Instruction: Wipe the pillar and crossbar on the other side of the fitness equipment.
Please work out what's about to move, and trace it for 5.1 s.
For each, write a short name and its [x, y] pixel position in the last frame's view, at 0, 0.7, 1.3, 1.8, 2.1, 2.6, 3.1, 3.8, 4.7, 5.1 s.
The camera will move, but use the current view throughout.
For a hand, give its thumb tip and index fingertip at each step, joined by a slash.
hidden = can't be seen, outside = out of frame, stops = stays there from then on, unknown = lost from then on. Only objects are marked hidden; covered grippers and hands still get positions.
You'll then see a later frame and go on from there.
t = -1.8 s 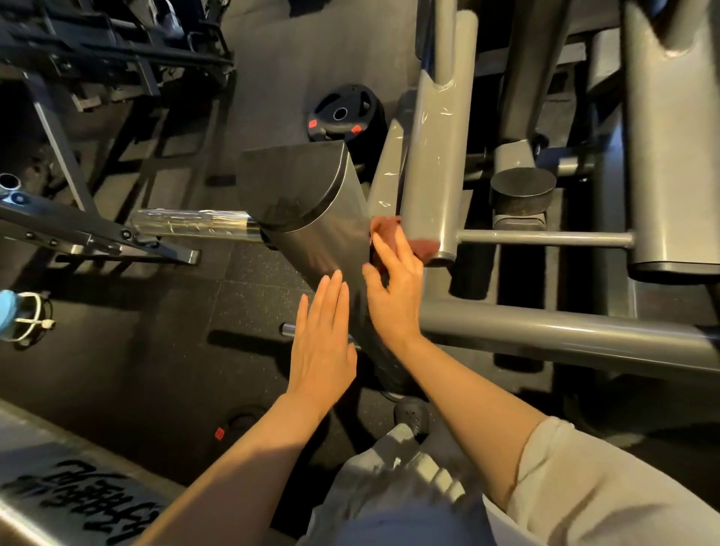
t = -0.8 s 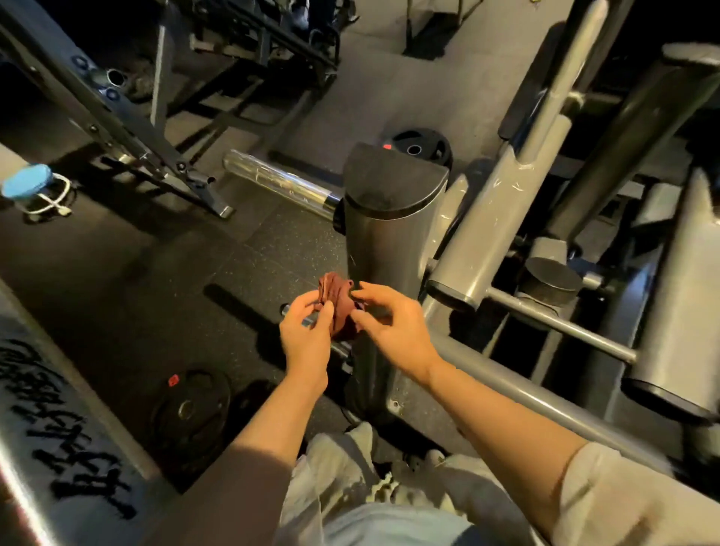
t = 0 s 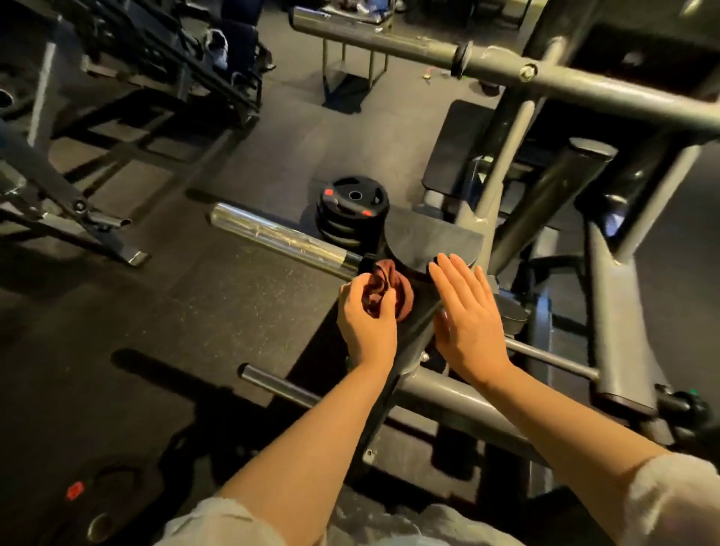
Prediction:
reddish-brown cleaning cloth: [387, 289] [378, 332] [360, 352] [369, 284] [395, 232] [385, 229] [393, 220] [433, 227] [416, 250] [332, 262]
left hand: [385, 291]/[373, 274] [371, 336]/[370, 324] [357, 344]/[353, 332] [361, 271]/[361, 257] [387, 233]/[387, 220] [371, 230]/[367, 214] [405, 224]/[387, 207] [439, 242]/[432, 203] [385, 278]/[377, 235] [328, 271]/[338, 259]
right hand: [436, 308]/[435, 263] [434, 313]/[439, 262] [432, 315]/[439, 263] [432, 321]/[438, 265] [425, 319]/[436, 264] [424, 318]/[435, 262] [418, 325]/[434, 264] [416, 286]/[453, 224] [421, 254]/[434, 243] [332, 294]/[325, 272]

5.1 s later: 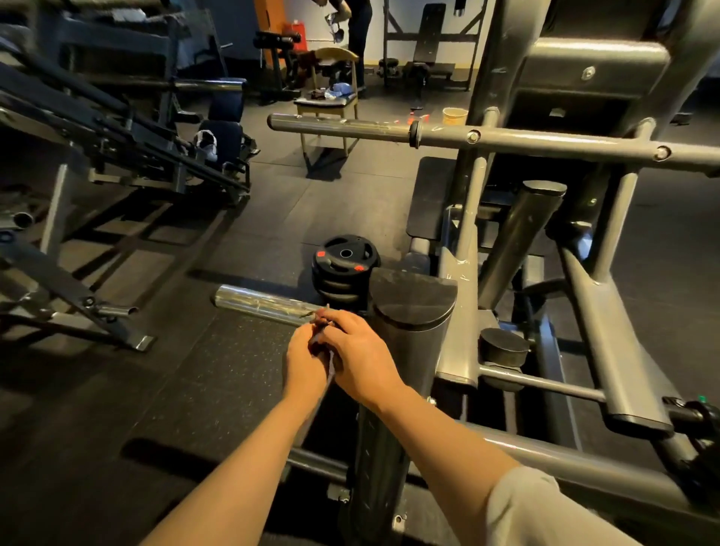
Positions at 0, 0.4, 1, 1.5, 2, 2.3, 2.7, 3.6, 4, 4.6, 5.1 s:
reddish-brown cleaning cloth: [322, 329] [320, 322] [283, 313] [261, 300] [270, 301] [221, 287] [253, 296] [290, 314] [288, 309] [262, 292] [311, 313]
left hand: [320, 337]/[328, 324] [293, 352]/[296, 317] [233, 345]/[243, 298] [226, 343]/[243, 303] [207, 344]/[204, 295] [196, 335]/[192, 287] [197, 333]/[197, 290] [231, 354]/[245, 308] [240, 329]/[245, 300] [262, 309]/[267, 282] [301, 328]/[315, 299]
right hand: [326, 358]/[316, 339] [324, 348]/[320, 328] [291, 340]/[285, 311] [254, 333]/[253, 303] [262, 342]/[258, 304] [215, 323]/[210, 290] [234, 334]/[237, 300] [293, 362]/[279, 328] [286, 318]/[298, 300] [249, 318]/[256, 282] [313, 354]/[323, 324]

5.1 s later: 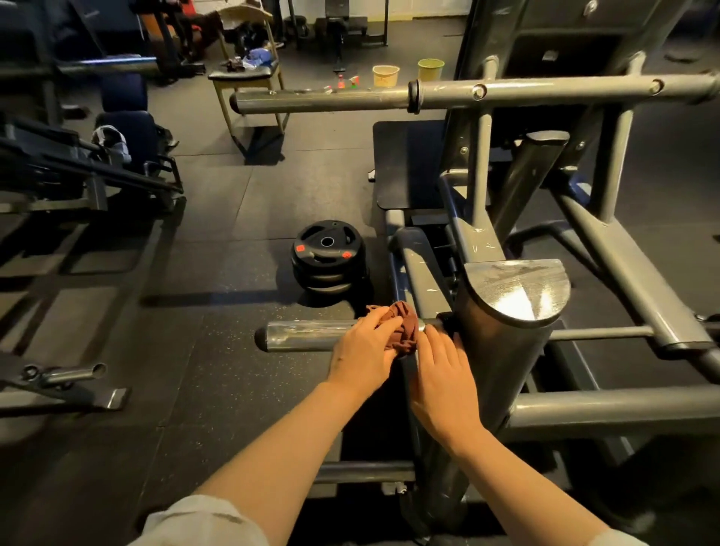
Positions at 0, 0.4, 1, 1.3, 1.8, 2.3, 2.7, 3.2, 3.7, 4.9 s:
reddish-brown cleaning cloth: [399, 326] [284, 332] [385, 333] [366, 334] [371, 335] [294, 331] [438, 383] [477, 420] [527, 362] [474, 385]
left hand: [393, 346]/[398, 308] [270, 358]/[275, 325] [370, 371]/[381, 337] [352, 370]/[359, 335] [350, 370]/[365, 340] [304, 339]/[312, 303] [431, 353]/[422, 326] [474, 381]/[469, 368] [531, 375]/[532, 361] [447, 400]/[447, 383]
right hand: [414, 371]/[415, 334] [387, 392]/[384, 342] [430, 393]/[428, 341] [449, 395]/[445, 343] [436, 400]/[428, 345] [396, 390]/[379, 337] [503, 400]/[503, 366] [503, 413]/[509, 383] [516, 410]/[535, 351] [481, 411]/[479, 388]

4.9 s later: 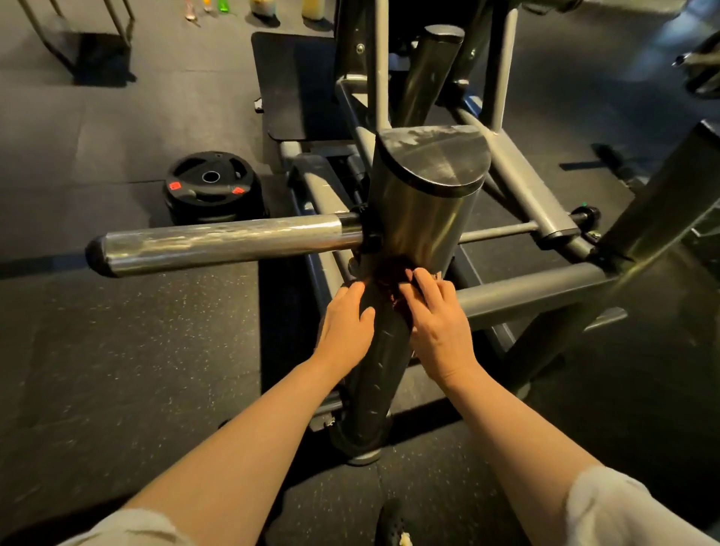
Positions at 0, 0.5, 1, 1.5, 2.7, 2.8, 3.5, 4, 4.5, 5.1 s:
reddish-brown cleaning cloth: [397, 284] [380, 321] [383, 357] [400, 366] [385, 336] [380, 364] [415, 334] [394, 359] [373, 381] [376, 365]
left hand: [371, 304]/[368, 288] [356, 328]/[369, 323] [355, 343]/[359, 323] [367, 351]/[369, 318] [354, 367]/[361, 346] [357, 370]/[369, 355] [372, 384]/[373, 350] [354, 392]/[362, 375] [356, 387]/[359, 354] [355, 393]/[359, 376]
right hand: [406, 309]/[403, 285] [389, 338]/[385, 320] [394, 368]/[389, 351] [406, 381]/[406, 362] [391, 339]/[392, 329] [386, 371]/[386, 360] [409, 348]/[416, 340] [392, 368]/[393, 361] [375, 395]/[374, 390] [375, 375]/[375, 367]

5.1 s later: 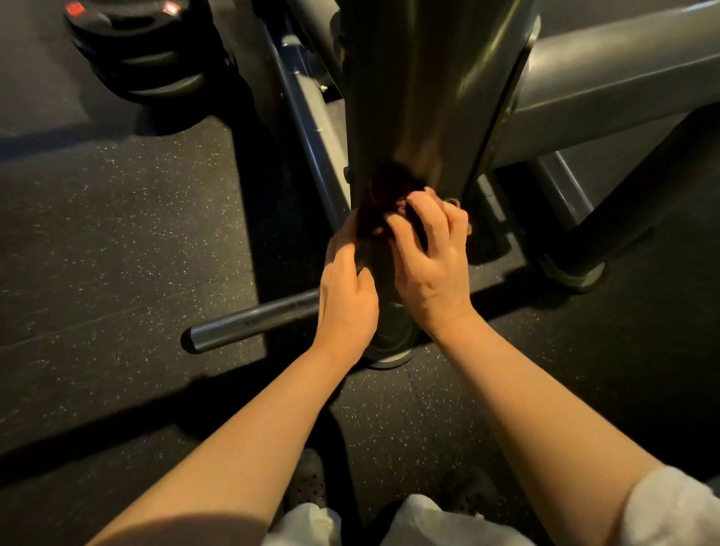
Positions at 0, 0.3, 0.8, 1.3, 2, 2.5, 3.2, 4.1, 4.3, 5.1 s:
reddish-brown cleaning cloth: [399, 208] [404, 210] [404, 268] [402, 282] [398, 283] [392, 253] [425, 243] [445, 247] [441, 262] [412, 305]
left hand: [364, 266]/[369, 238] [372, 267]/[373, 246] [374, 273]/[390, 287] [378, 283]/[371, 259] [372, 287]/[372, 272] [375, 274]/[382, 252] [402, 292]/[401, 261] [414, 292]/[422, 269] [411, 297]/[416, 268] [392, 308]/[404, 280]
right hand: [398, 226]/[397, 214] [403, 244]/[410, 228] [420, 282]/[407, 270] [409, 298]/[397, 283] [408, 305]/[386, 284] [407, 266]/[390, 242] [421, 269]/[441, 241] [452, 264]/[441, 237] [443, 276]/[438, 255] [416, 321]/[411, 300]

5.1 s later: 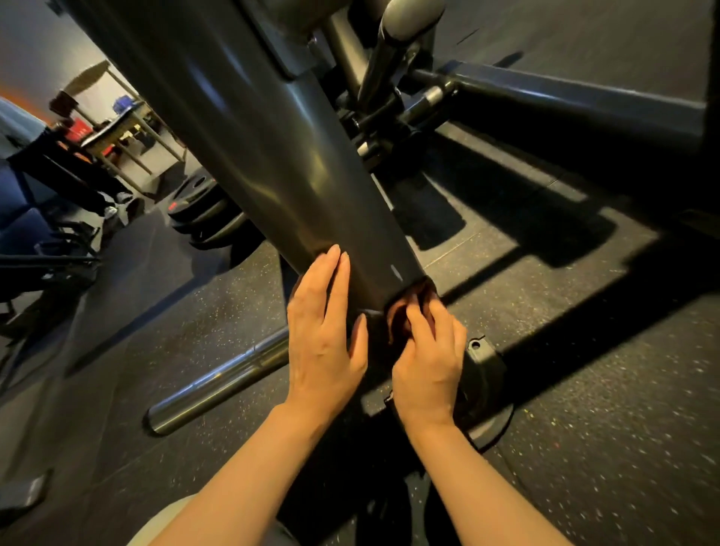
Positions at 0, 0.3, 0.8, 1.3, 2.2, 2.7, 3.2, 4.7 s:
reddish-brown cleaning cloth: [407, 311] [373, 267] [403, 283] [427, 304] [439, 399] [460, 360] [434, 369] [376, 361]
left hand: [357, 314]/[336, 256] [371, 327]/[347, 271] [367, 332]/[350, 276] [364, 332]/[356, 271] [373, 399]/[401, 348] [387, 406]/[416, 356] [422, 401]/[411, 348] [378, 356]/[364, 353]
right hand: [418, 332]/[410, 307] [378, 288]/[378, 259] [406, 308]/[405, 284] [421, 312]/[422, 309] [434, 419]/[438, 390] [479, 372]/[476, 348] [430, 375]/[431, 354] [418, 303]/[414, 300]

